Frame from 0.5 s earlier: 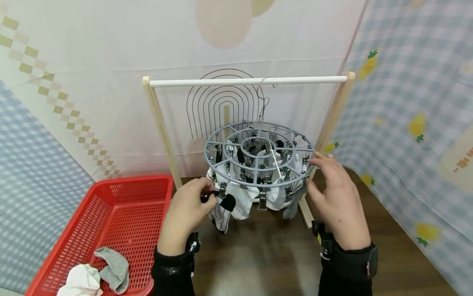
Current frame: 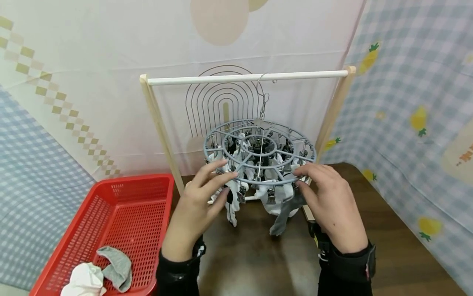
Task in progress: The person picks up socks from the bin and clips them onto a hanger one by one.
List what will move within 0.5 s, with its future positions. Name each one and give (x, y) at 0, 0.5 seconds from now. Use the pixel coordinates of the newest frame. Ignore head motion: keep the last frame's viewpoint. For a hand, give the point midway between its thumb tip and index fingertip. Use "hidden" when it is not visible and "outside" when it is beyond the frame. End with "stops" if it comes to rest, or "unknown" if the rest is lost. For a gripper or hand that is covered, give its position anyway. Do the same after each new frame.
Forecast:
right hand: (297, 178) (278, 201)

